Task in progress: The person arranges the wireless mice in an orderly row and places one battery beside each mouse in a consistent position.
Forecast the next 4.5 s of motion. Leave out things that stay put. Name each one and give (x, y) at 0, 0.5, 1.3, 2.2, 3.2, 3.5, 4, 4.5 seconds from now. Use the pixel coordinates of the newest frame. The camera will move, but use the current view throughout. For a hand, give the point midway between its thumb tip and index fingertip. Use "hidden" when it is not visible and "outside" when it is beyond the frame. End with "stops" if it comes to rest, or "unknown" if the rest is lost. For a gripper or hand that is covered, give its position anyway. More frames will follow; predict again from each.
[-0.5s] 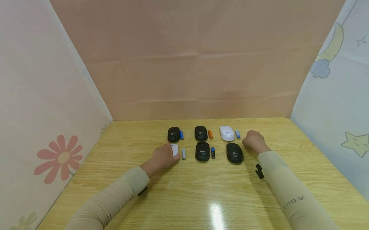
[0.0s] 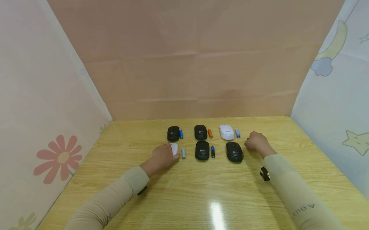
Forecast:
blue and black AA battery: (247, 140) (247, 144) (246, 151) (245, 152) stops

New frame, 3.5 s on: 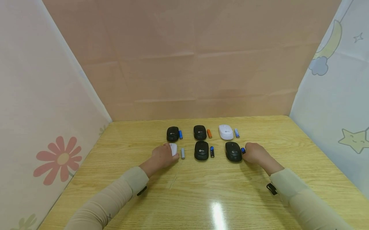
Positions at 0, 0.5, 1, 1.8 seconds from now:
right hand: (251, 157) (251, 158) (251, 155) (249, 150)

